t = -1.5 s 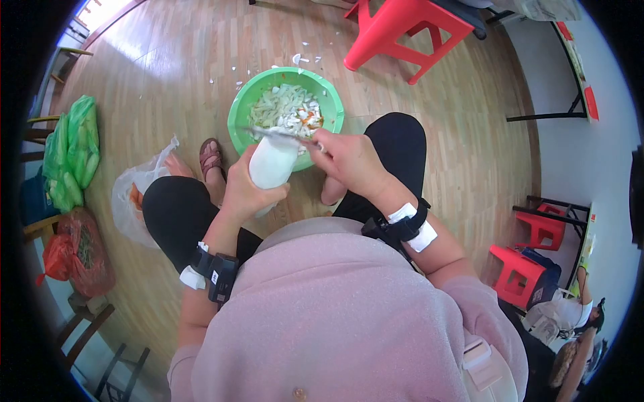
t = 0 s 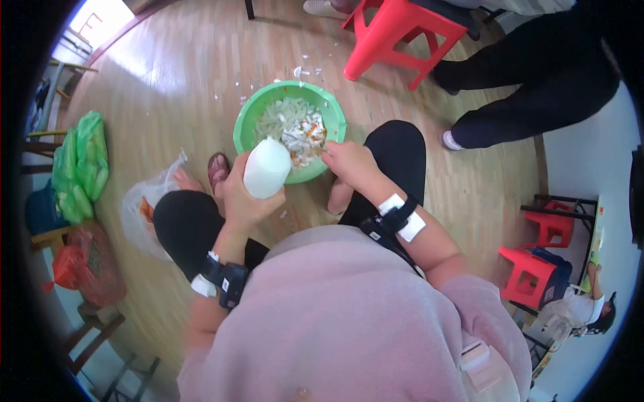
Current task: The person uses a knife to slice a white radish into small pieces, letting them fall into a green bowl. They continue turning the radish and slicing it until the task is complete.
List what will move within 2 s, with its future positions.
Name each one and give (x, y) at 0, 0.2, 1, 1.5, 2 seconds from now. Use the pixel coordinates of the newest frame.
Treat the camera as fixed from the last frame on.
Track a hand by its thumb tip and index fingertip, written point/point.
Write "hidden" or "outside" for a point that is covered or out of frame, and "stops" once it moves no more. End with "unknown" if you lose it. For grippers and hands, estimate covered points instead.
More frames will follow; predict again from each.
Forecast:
peeled white radish: (267, 170) (270, 170) (255, 179) (256, 190) (250, 174)
small metal knife: (306, 144) (305, 133) (286, 136) (277, 139) (310, 90)
left hand: (280, 187)/(261, 157) (283, 186)/(263, 155) (263, 183)/(266, 155) (255, 207)/(279, 165) (245, 164)/(259, 149)
right hand: (321, 155)/(331, 155) (318, 149)/(328, 150) (304, 152)/(311, 151) (291, 150)/(301, 148) (308, 134)/(312, 153)

